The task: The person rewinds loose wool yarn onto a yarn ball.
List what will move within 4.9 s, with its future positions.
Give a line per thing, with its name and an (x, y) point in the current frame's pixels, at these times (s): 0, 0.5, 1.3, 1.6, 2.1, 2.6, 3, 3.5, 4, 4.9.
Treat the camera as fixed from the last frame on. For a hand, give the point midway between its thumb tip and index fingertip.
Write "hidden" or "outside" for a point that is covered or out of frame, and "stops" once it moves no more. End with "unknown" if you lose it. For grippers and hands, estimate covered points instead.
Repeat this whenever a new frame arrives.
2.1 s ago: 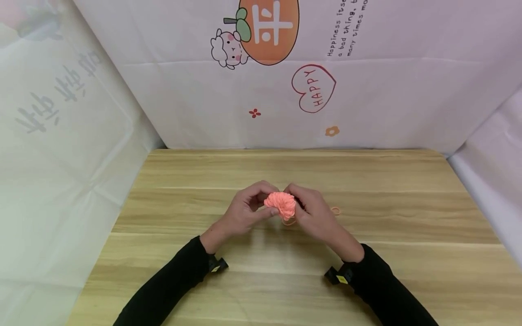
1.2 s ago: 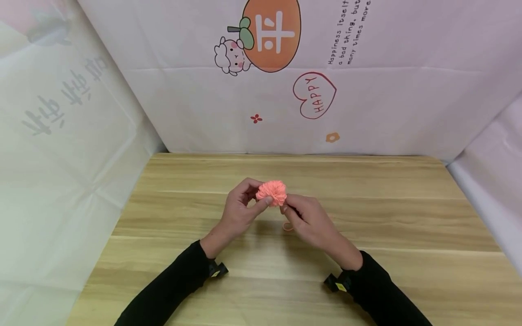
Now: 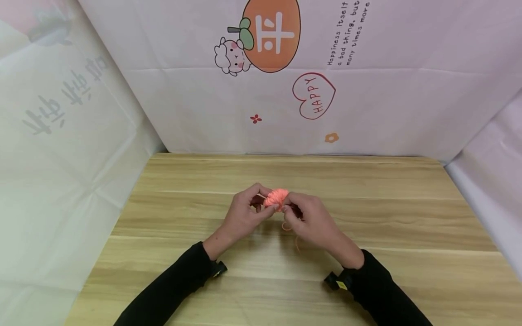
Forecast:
coral pink yarn ball with strand: (277, 198) (278, 202) (285, 217) (286, 218) (288, 216) (284, 208) (280, 201) (275, 192) (274, 192) (281, 199)
left hand: (279, 203) (283, 206) (288, 217) (288, 217) (288, 216) (283, 208) (279, 200) (274, 193) (274, 193) (282, 199)
right hand: (290, 211) (291, 209) (295, 203) (296, 202) (297, 201) (293, 208) (288, 208) (289, 211) (286, 202) (286, 197)

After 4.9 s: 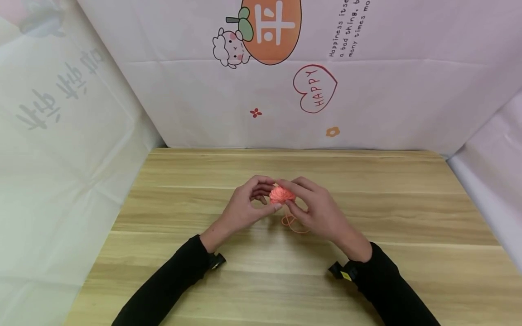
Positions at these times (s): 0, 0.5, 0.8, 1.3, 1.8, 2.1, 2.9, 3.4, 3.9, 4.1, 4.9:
coral pink yarn ball with strand: (281, 195) (277, 196) (273, 191) (268, 186) (273, 192) (276, 200) (285, 218) (287, 216) (285, 210) (282, 205) (271, 186)
left hand: (282, 195) (282, 199) (277, 193) (272, 189) (276, 197) (280, 204) (288, 219) (289, 218) (285, 211) (283, 206) (271, 191)
right hand: (287, 192) (284, 195) (281, 200) (285, 205) (286, 210) (291, 207) (295, 200) (294, 199) (293, 199) (292, 200) (288, 208)

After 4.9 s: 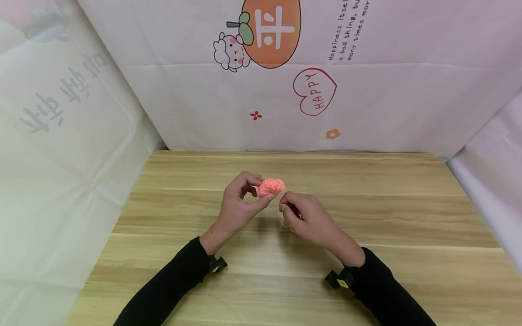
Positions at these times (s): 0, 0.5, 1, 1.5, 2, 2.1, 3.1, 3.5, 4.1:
coral pink yarn ball with strand: (272, 187) (275, 196) (279, 207) (287, 222) (288, 223) (288, 222) (276, 196) (272, 187) (274, 195)
left hand: (271, 193) (278, 201) (282, 210) (287, 221) (289, 222) (289, 222) (274, 199) (271, 191) (276, 198)

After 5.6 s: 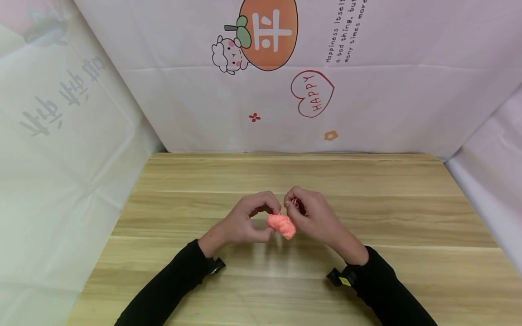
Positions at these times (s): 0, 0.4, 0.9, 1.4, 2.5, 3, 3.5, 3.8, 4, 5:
coral pink yarn ball with strand: (281, 225) (282, 229) (277, 210) (269, 193) (275, 208) (284, 225) (285, 228) (284, 226) (282, 222) (269, 191)
left hand: (279, 223) (279, 226) (273, 211) (268, 196) (278, 210) (282, 223) (282, 226) (281, 223) (279, 220) (267, 194)
right hand: (291, 206) (291, 209) (286, 212) (285, 215) (291, 213) (294, 207) (295, 205) (294, 204) (292, 205) (287, 216)

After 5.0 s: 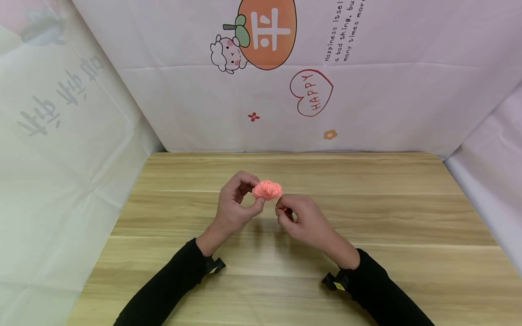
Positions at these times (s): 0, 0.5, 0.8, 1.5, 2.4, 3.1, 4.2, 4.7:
coral pink yarn ball with strand: (268, 190) (265, 187) (267, 188) (273, 200) (280, 222) (280, 221) (268, 191) (267, 188)
left hand: (266, 193) (265, 190) (266, 192) (273, 203) (277, 220) (276, 220) (266, 194) (265, 192)
right hand: (286, 215) (285, 216) (285, 213) (290, 207) (294, 203) (290, 205) (285, 212) (287, 211)

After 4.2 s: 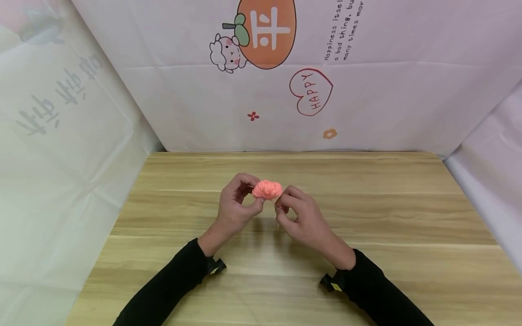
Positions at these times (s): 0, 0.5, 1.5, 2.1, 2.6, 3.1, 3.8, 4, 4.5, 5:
coral pink yarn ball with strand: (268, 190) (266, 188) (276, 207) (280, 217) (276, 210) (272, 198) (270, 193) (267, 190) (273, 195) (276, 202)
left hand: (266, 193) (265, 192) (275, 208) (277, 216) (274, 210) (270, 199) (268, 195) (266, 193) (270, 195) (274, 204)
right hand: (285, 212) (287, 211) (294, 202) (293, 199) (285, 203) (285, 204) (285, 207) (283, 199) (282, 198) (285, 203)

